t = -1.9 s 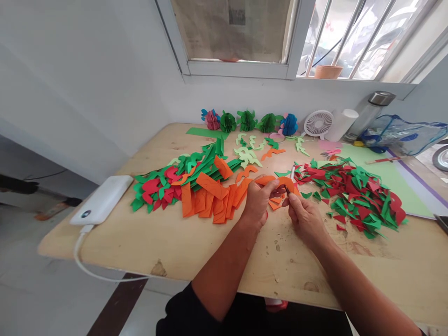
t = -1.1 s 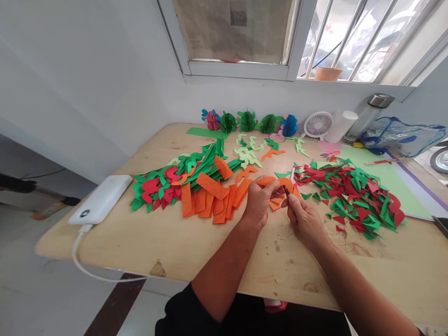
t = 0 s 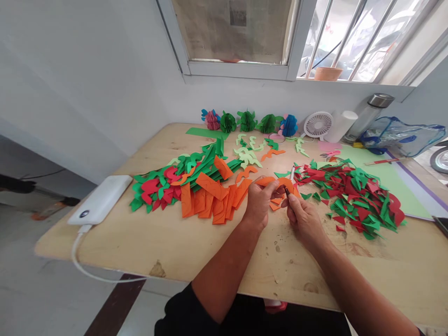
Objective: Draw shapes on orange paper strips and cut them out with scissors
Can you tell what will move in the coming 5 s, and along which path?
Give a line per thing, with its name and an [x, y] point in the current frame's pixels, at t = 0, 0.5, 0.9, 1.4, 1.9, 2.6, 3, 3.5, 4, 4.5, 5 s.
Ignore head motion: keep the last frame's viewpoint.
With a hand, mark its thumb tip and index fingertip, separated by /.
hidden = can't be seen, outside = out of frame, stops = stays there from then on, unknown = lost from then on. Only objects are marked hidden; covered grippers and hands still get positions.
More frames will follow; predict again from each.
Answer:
orange paper cutout: [278, 181] [279, 182] [279, 183] [279, 182] [280, 182] [278, 180] [285, 186] [284, 185] [292, 190] [294, 193] [297, 192]
small dark scissors: [287, 193] [288, 194] [288, 194] [288, 194] [289, 193] [289, 194] [309, 191] [302, 195] [312, 192] [312, 192] [316, 192]
left hand: [282, 180]/[278, 184] [283, 183]/[278, 185] [283, 182]/[279, 185] [283, 183]/[279, 185] [283, 182]/[279, 185] [280, 181]/[279, 184] [291, 188]/[288, 191] [291, 188]/[284, 193] [300, 197]/[289, 202] stops
right hand: [289, 194]/[282, 207] [290, 194]/[285, 209] [290, 194]/[284, 208] [290, 194]/[284, 209] [289, 194]/[284, 208] [290, 196]/[285, 208] [299, 191]/[299, 199] [289, 196]/[296, 208] [299, 191]/[298, 196] [297, 193]/[300, 198] [301, 191]/[306, 198]

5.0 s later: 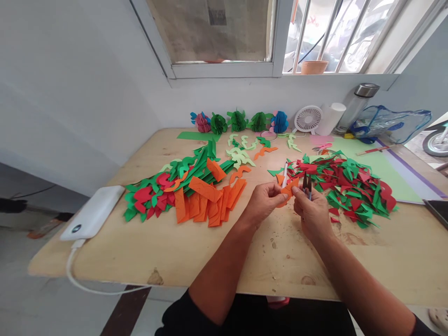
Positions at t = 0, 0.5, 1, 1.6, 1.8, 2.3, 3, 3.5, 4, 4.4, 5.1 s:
orange paper cutout: [289, 188] [288, 188] [284, 188] [281, 187] [279, 187] [276, 188] [278, 188] [285, 182] [289, 180] [288, 180] [283, 175]
small dark scissors: [307, 186] [307, 186] [311, 185] [306, 185] [301, 187] [297, 187] [294, 189] [302, 186] [304, 186] [301, 185] [298, 190]
left hand: [292, 195]/[283, 200] [288, 190]/[280, 193] [288, 190]/[280, 191] [282, 185]/[277, 186] [280, 183]/[276, 185] [280, 183]/[275, 185] [290, 187]/[286, 190] [294, 192]/[283, 194] [293, 194]/[285, 199] [286, 188]/[280, 192] [282, 184]/[276, 187]
right hand: [293, 187]/[299, 193] [291, 187]/[301, 197] [294, 185]/[304, 196] [292, 186]/[295, 190] [287, 188]/[292, 194] [285, 189]/[293, 199] [282, 193]/[285, 199] [289, 188]/[293, 194] [289, 188]/[296, 197] [289, 187]/[294, 198] [295, 185]/[287, 194]

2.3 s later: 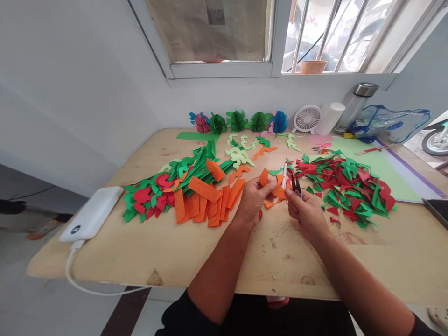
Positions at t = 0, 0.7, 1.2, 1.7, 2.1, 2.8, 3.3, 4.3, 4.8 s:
orange paper cutout: [276, 188] [277, 188] [284, 182] [288, 180] [287, 180] [282, 175] [283, 175] [279, 174] [284, 176]
left hand: [279, 183]/[275, 185] [289, 187]/[285, 190] [293, 192]/[283, 194] [292, 194]/[284, 199] [286, 188]/[279, 192] [281, 183]/[276, 187] [282, 184]/[276, 187] [279, 183]/[274, 187] [282, 185]/[277, 189]
right hand: [284, 189]/[292, 199] [281, 192]/[284, 199] [289, 188]/[293, 194] [289, 188]/[295, 197] [288, 187]/[293, 197] [294, 185]/[286, 194] [290, 186]/[285, 194] [290, 186]/[283, 199] [295, 183]/[286, 194]

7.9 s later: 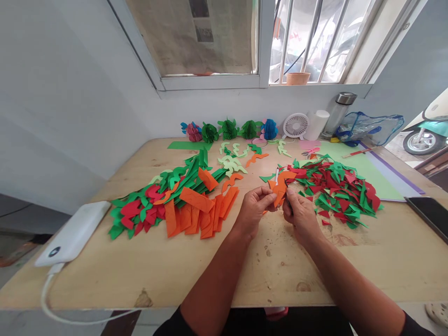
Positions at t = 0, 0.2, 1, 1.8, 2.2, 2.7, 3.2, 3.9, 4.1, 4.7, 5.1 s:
orange paper cutout: [281, 186] [281, 186] [281, 185] [277, 183] [273, 180] [271, 180] [269, 180] stops
small dark scissors: [288, 190] [288, 190] [287, 191] [287, 196] [284, 199] [281, 201] [277, 202] stops
left hand: [279, 196]/[274, 200] [279, 195]/[274, 200] [279, 196]/[275, 200] [276, 193]/[271, 197] [272, 191]/[267, 195] stops
right hand: [289, 188]/[289, 212] [288, 188]/[289, 211] [288, 188]/[290, 211] [286, 188]/[279, 200] [281, 192]/[278, 208] [278, 193]/[273, 208] [275, 195]/[271, 210] [275, 195]/[275, 212] [275, 195]/[276, 213] [275, 195]/[281, 216] [275, 195]/[276, 213]

